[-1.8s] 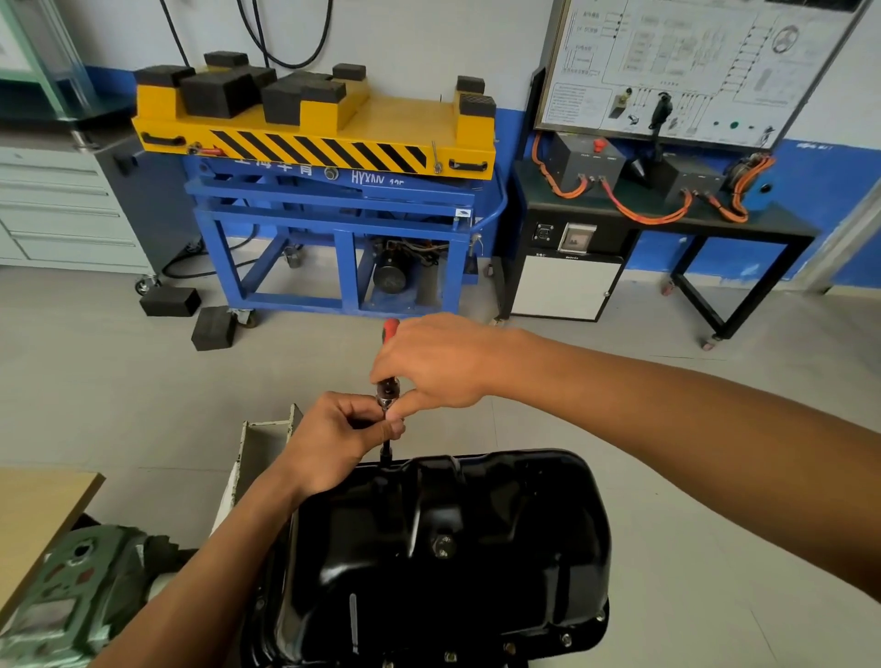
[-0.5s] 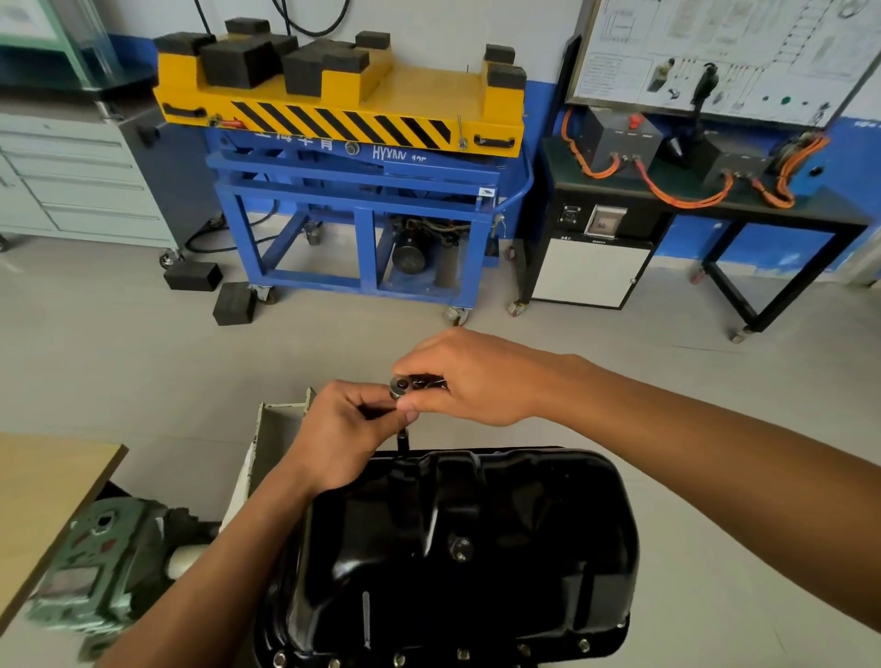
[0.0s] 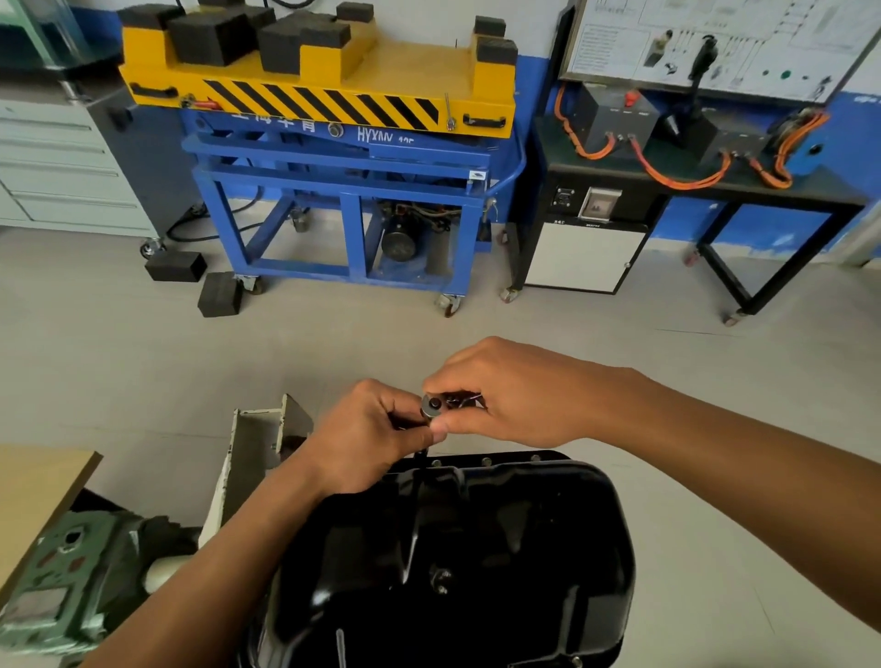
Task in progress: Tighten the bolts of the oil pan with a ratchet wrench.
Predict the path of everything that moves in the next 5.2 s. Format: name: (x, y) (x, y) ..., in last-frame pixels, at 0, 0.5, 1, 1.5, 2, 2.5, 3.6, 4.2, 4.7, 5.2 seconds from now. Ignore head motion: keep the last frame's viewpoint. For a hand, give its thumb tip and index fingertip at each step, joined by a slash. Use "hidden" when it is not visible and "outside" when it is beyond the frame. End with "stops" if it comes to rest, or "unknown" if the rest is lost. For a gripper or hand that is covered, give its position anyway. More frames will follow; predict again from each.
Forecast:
red-handled ratchet wrench with extension: (439, 405) (459, 407) (459, 410) (458, 410) (448, 411) (454, 415) (451, 417) (452, 406) (453, 400) (454, 407)
left hand: (450, 427)/(446, 435) (471, 431)/(472, 437) (471, 438)/(463, 452) (473, 438)/(459, 452) (454, 438)/(460, 441) (458, 437)/(453, 444) (464, 439)/(433, 456) (453, 434)/(455, 441) (453, 435)/(460, 436) (450, 441)/(458, 439)
right hand: (429, 424)/(442, 427) (448, 426)/(471, 428) (443, 433)/(473, 423) (451, 434)/(490, 424) (456, 388)/(458, 405) (466, 387)/(466, 403) (454, 424)/(485, 418) (472, 383)/(467, 399) (450, 422)/(472, 397) (468, 393)/(472, 402)

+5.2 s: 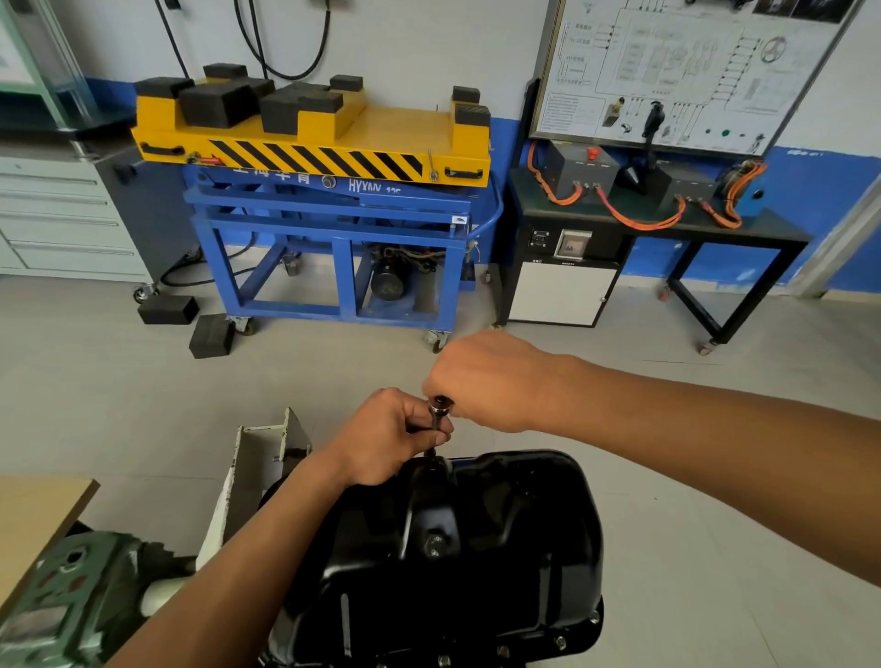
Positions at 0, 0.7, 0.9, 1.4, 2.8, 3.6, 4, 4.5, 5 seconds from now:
left hand: (439, 438)/(445, 436) (442, 435)/(444, 439) (445, 431)/(436, 439) (442, 434)/(441, 437) (451, 436)/(442, 447) (446, 432)/(434, 441) (443, 437)/(435, 447) (447, 436)/(444, 438) (442, 439)/(433, 454)
right hand: (452, 391)/(456, 397) (454, 389)/(448, 402) (449, 394)/(450, 399) (449, 381)/(454, 400) (444, 422)/(469, 406) (444, 404)/(459, 401) (461, 390)/(461, 404) (456, 399)/(460, 404) (445, 389)/(447, 406)

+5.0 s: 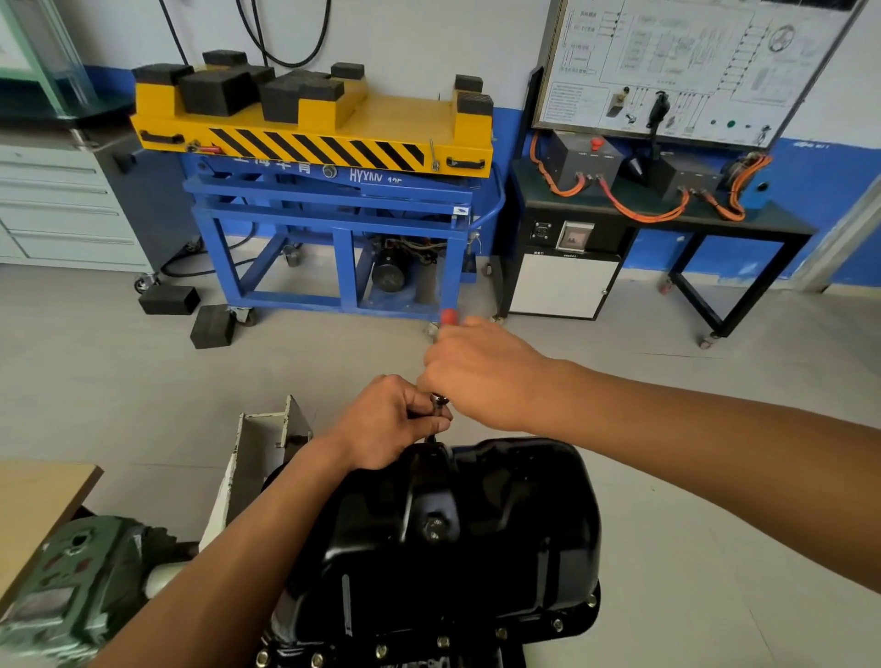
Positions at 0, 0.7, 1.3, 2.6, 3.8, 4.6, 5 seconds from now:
right hand: (446, 376)/(448, 393) (439, 405)/(463, 393) (425, 410)/(469, 398) (439, 378)/(442, 396) (447, 413)/(471, 395) (450, 397)/(462, 392) (454, 388)/(455, 403)

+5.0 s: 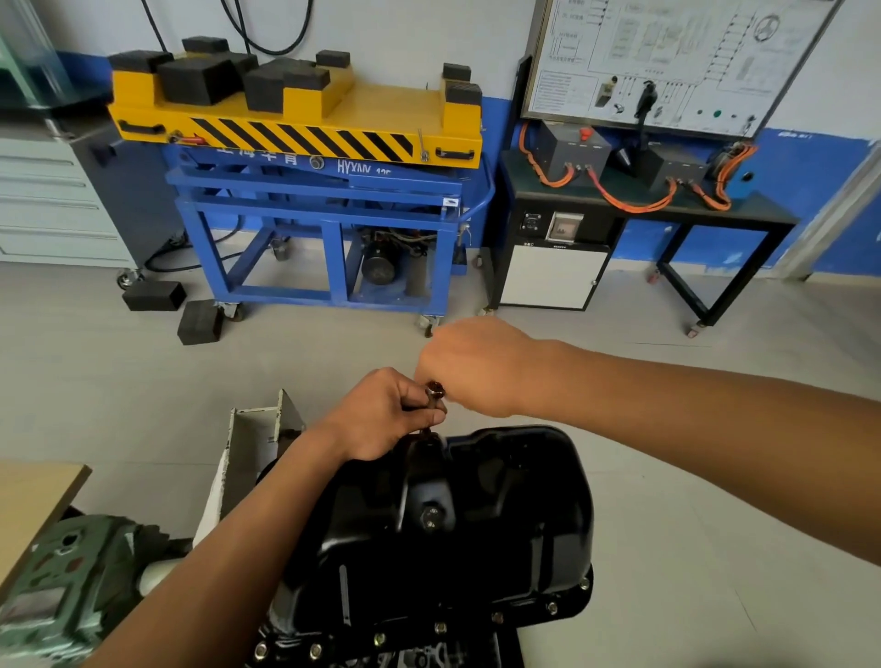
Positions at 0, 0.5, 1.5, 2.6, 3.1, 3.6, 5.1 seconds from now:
right hand: (448, 378)/(449, 393) (447, 382)/(462, 383) (436, 409)/(467, 385) (435, 403)/(457, 389) (461, 366)/(450, 383) (452, 384)/(460, 389) (447, 383)/(456, 381)

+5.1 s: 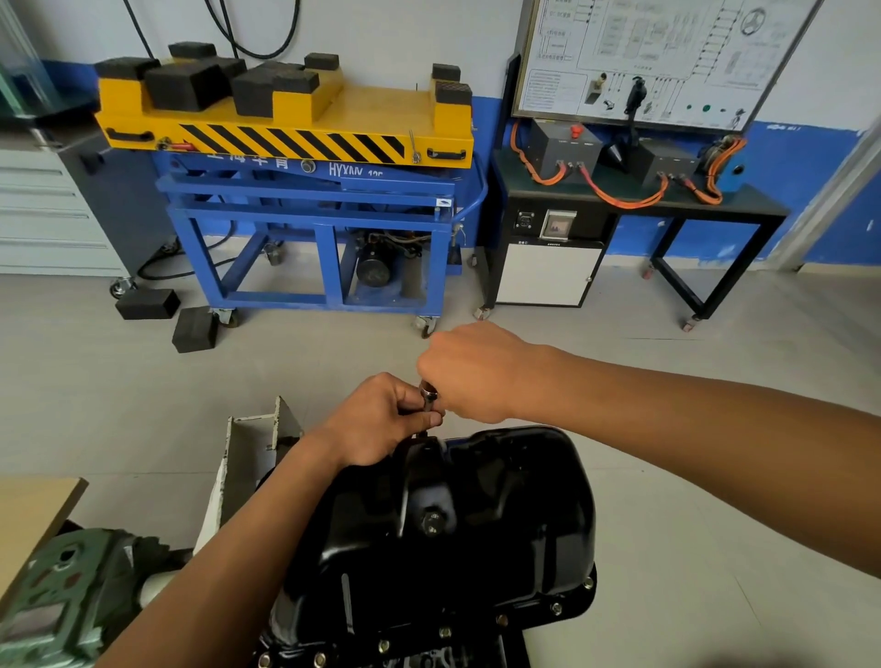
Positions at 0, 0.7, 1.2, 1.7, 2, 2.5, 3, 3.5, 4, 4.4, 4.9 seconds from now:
red-handled ratchet wrench with extension: (428, 393) (409, 345) (441, 395) (394, 456) (414, 461) (425, 380) (492, 432) (419, 388) (422, 379) (466, 431) (424, 374)
left hand: (437, 418)/(425, 436) (435, 416)/(420, 421) (439, 419)/(425, 438) (405, 427)/(402, 440) (402, 427)/(406, 445) (433, 419)/(436, 427) (434, 423)/(431, 440) (434, 423)/(443, 432) (431, 419)/(433, 433) (435, 414)/(414, 438) (433, 415)/(418, 434)
right hand: (444, 386)/(453, 385) (435, 378)/(442, 389) (418, 405)/(457, 390) (423, 420)/(419, 429) (428, 418)/(426, 422) (426, 405)/(464, 378) (404, 392)/(447, 394) (438, 388)/(445, 384) (428, 396)/(450, 377) (422, 398)/(454, 401) (448, 367)/(453, 362)

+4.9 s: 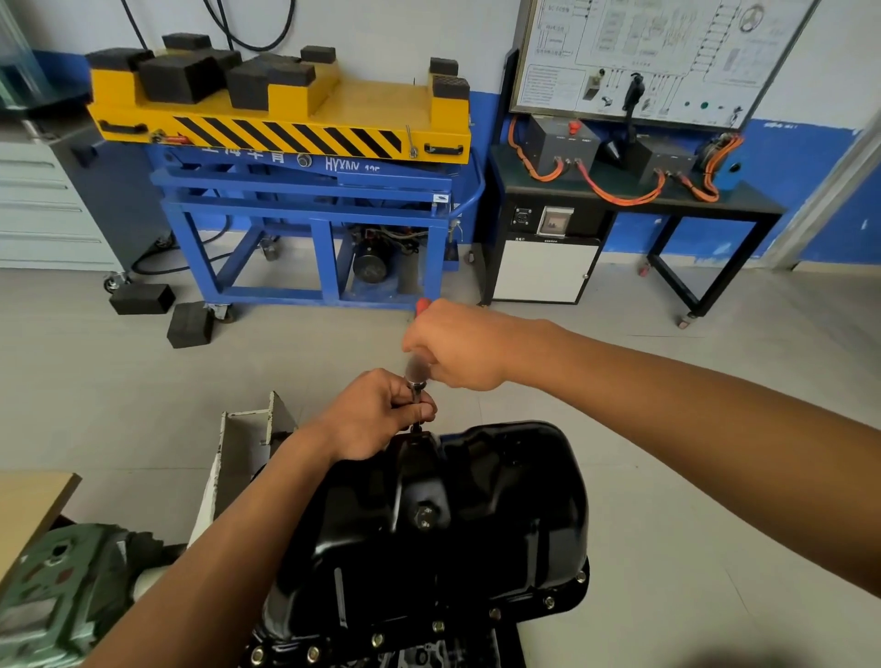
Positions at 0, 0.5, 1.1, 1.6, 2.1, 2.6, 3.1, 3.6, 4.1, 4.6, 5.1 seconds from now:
red-handled ratchet wrench with extension: (418, 369) (413, 373) (416, 365) (415, 376) (439, 353) (465, 350) (488, 359) (485, 374) (471, 367) stops
left hand: (428, 410)/(413, 429) (428, 408)/(421, 430) (433, 405)/(423, 421) (431, 409)/(408, 433) (452, 394)/(449, 402) (461, 395)/(469, 393) (488, 397)/(471, 411) (485, 412)/(476, 424) (482, 409)/(472, 418) (484, 406)/(485, 412) (472, 408)/(471, 408)
right hand: (443, 362)/(447, 357) (402, 379)/(442, 381) (417, 390)/(431, 360) (399, 384)/(446, 378) (426, 369)/(482, 357) (455, 363)/(499, 353) (479, 376)/(518, 364) (472, 382)/(524, 367) (476, 386)/(506, 360) (464, 382)/(495, 361) (500, 347)/(490, 371)

